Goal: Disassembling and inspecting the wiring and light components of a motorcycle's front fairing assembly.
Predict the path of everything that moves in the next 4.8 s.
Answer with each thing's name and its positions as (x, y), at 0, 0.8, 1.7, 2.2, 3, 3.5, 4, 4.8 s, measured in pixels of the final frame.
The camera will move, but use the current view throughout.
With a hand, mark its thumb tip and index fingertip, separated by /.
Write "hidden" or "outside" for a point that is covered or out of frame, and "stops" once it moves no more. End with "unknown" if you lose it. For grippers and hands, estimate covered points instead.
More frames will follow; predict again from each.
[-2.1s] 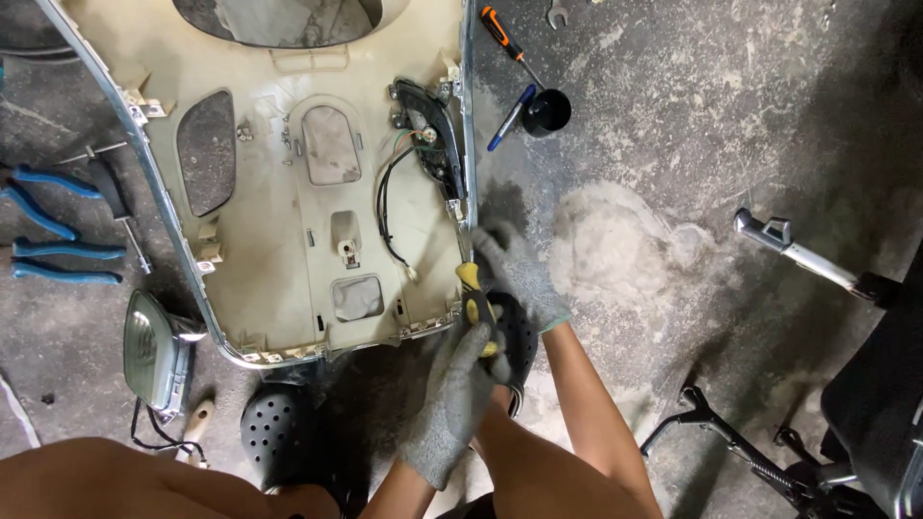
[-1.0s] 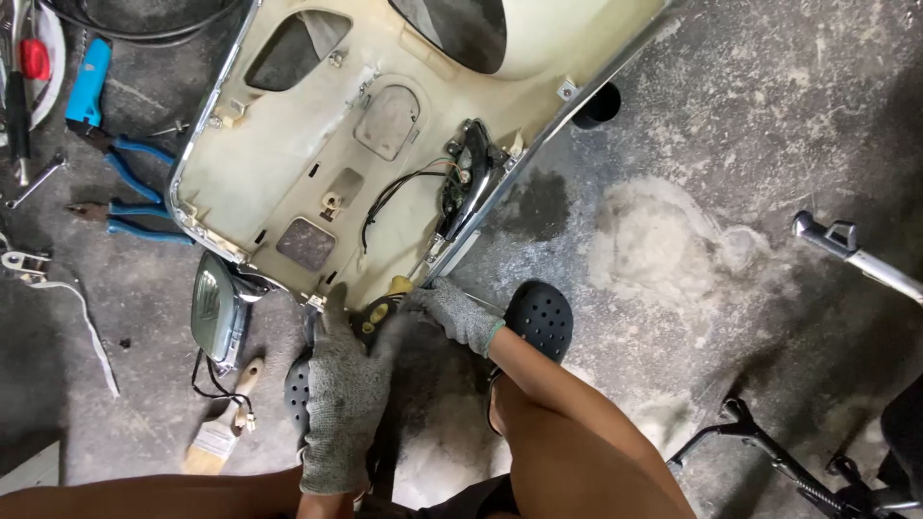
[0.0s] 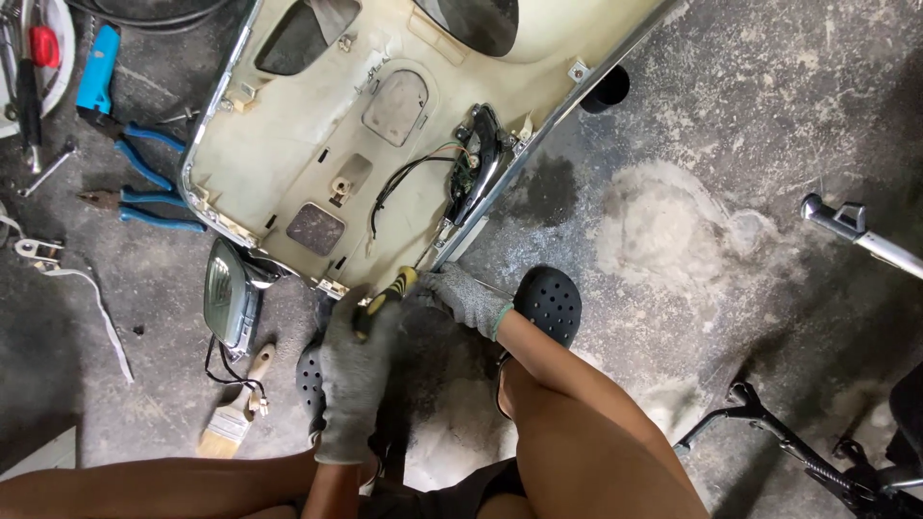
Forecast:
cream motorcycle front fairing: (397, 107) (406, 105) (416, 136) (420, 127) (429, 129) stops
yellow and black screwdriver: (401, 284) (438, 283) (462, 319) (435, 309) (352, 257) (336, 258) (352, 260) (518, 306)
left hand: (393, 310)/(378, 296) (428, 312)/(428, 297) (467, 354)/(448, 326) (439, 340)/(419, 309) (361, 299)/(346, 269) (345, 298)/(336, 273) (362, 306)/(345, 273) (499, 358)/(489, 303)
right hand: (420, 276)/(419, 286) (460, 258)/(458, 254) (465, 276)/(463, 277) (461, 276)/(464, 280) (421, 136)/(418, 95) (386, 120)/(391, 114) (389, 138)/(386, 145) (630, 191)/(603, 176)

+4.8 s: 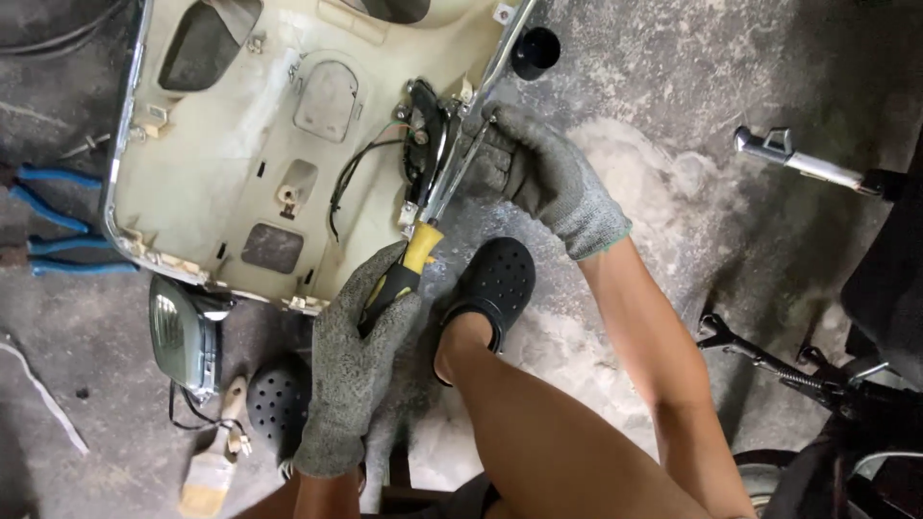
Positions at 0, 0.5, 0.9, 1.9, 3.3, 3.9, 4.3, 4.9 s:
yellow and black screwdriver: (423, 245) (441, 250) (436, 250) (384, 268) (295, 258) (367, 263) stops
left hand: (413, 297)/(395, 250) (427, 305)/(413, 263) (431, 302)/(413, 255) (386, 307)/(367, 276) (307, 299)/(295, 279) (366, 307)/(348, 277) stops
right hand: (507, 116)/(482, 107) (527, 124)/(502, 118) (508, 129)/(483, 121) (418, 178)/(412, 174) (342, 167)/(343, 155) (416, 170)/(411, 156) stops

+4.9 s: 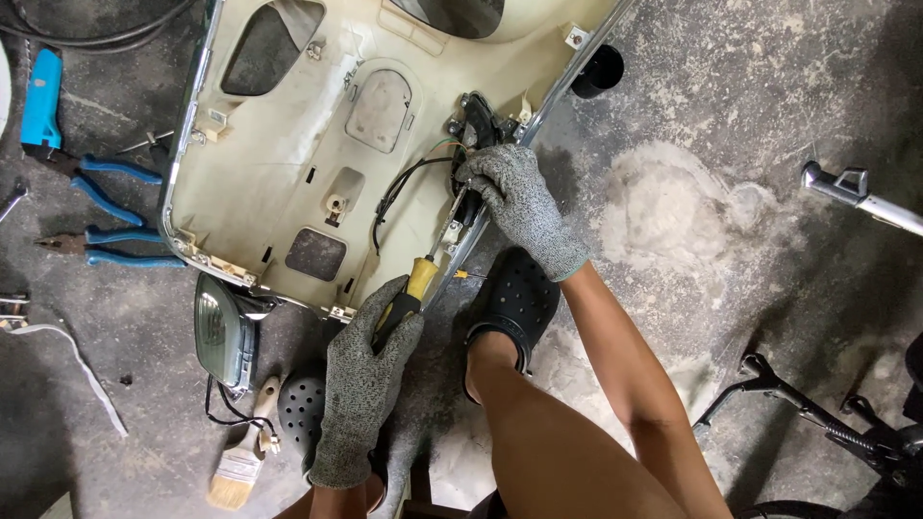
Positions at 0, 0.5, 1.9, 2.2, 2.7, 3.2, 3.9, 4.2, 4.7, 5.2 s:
yellow and black screwdriver: (421, 277) (420, 281) (416, 228) (417, 223) (424, 197) (423, 167) (415, 165) (408, 180) stops
left hand: (419, 321)/(401, 288) (418, 319)/(401, 289) (422, 257)/(408, 234) (423, 249)/(408, 228) (408, 235)/(391, 205) (439, 188)/(391, 153) (424, 190)/(370, 152) (403, 202)/(384, 205) (395, 203)/(370, 195) (395, 204)/(376, 198)
right hand: (473, 184)/(468, 173) (467, 201)/(460, 184) (440, 207)/(446, 148) (439, 203)/(445, 148) (483, 195)/(509, 184) (443, 220)/(438, 228) (427, 228)/(420, 246) (420, 229)/(422, 255) (420, 227)/(424, 257) (423, 234)/(418, 249)

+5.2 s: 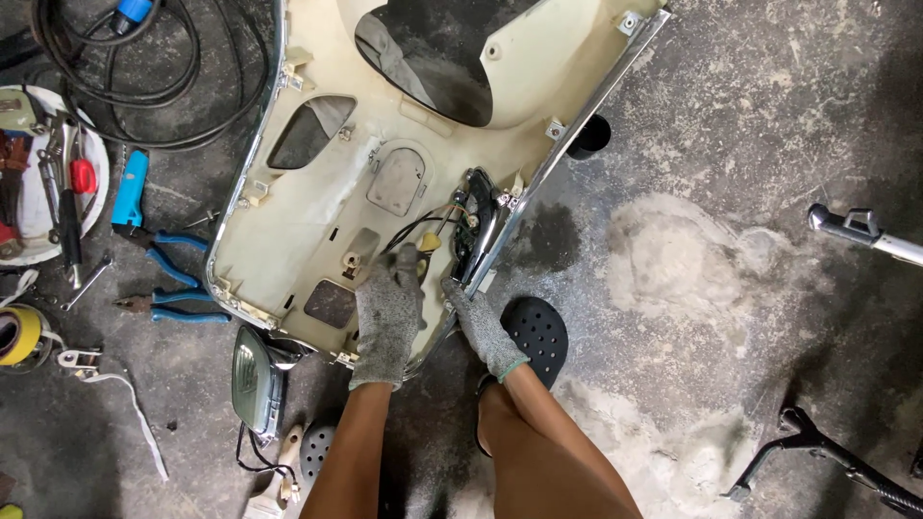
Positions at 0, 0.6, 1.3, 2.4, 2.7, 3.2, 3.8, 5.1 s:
left hand: (418, 262)/(403, 257) (422, 259)/(423, 263) (435, 289)/(424, 254) (434, 282)/(421, 277) (437, 289)/(412, 260) (436, 290)/(413, 264) (431, 281)/(421, 269) (419, 274)/(412, 248)

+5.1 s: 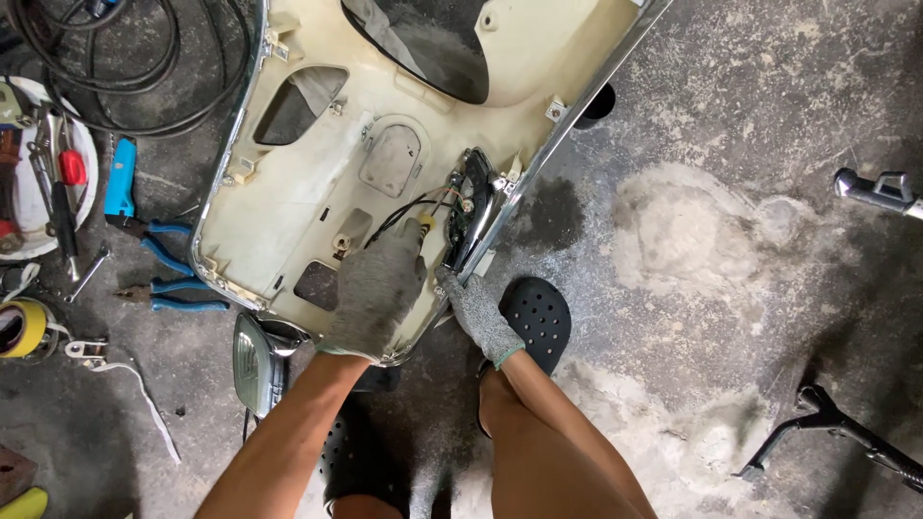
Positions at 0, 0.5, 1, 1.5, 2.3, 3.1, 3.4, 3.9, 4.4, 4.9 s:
yellow and black screwdriver: (423, 225) (421, 221) (426, 231) (347, 260) (369, 127) (364, 132) (406, 268) (468, 305) (493, 284) (491, 304)
left hand: (420, 256)/(413, 229) (424, 245)/(423, 240) (428, 259)/(415, 242) (356, 296)/(369, 275) (375, 131)/(365, 127) (374, 140)/(367, 148) (436, 278)/(438, 281) (491, 308)/(497, 318) (494, 317)/(481, 265) (482, 342)/(484, 297)
right hand: (440, 276)/(449, 296) (440, 274)/(442, 285) (450, 284)/(449, 285) (471, 269)/(473, 277) (478, 290)/(482, 287) (480, 293)/(486, 293) (502, 289)/(512, 268) (511, 315)/(502, 302) (555, 265)/(542, 256) (587, 235)/(575, 228)

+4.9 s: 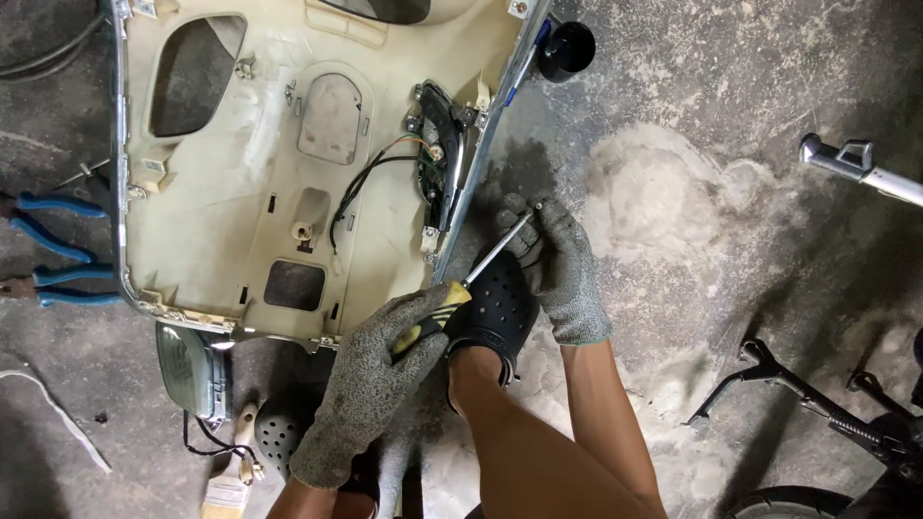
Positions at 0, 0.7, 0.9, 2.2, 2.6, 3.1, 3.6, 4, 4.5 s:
cream motorcycle front fairing: (326, 121) (326, 121) (326, 121) (326, 121) (326, 121) (333, 131) (339, 136) (343, 132) (340, 124)
yellow and black screwdriver: (453, 297) (445, 296) (442, 296) (441, 226) (444, 214) (443, 222) (444, 198) (439, 204) (446, 212)
small metal screw: (538, 208) (528, 213) (525, 214) (475, 130) (474, 125) hidden hidden hidden hidden
left hand: (445, 341)/(444, 288) (433, 338)/(432, 290) (429, 336)/(428, 292) (440, 260)/(429, 224) (440, 242)/(429, 212) (410, 264)/(441, 262) (445, 263)/(421, 205) (416, 238)/(406, 230) (424, 231)/(394, 213)
right hand: (550, 208)/(536, 199) (541, 217)/(527, 207) (531, 214)/(516, 208) (481, 170)/(470, 141) (471, 176)/(458, 160) (465, 182)/(452, 166) (452, 192)/(462, 177) (440, 204)/(443, 192) (428, 218)/(446, 197)

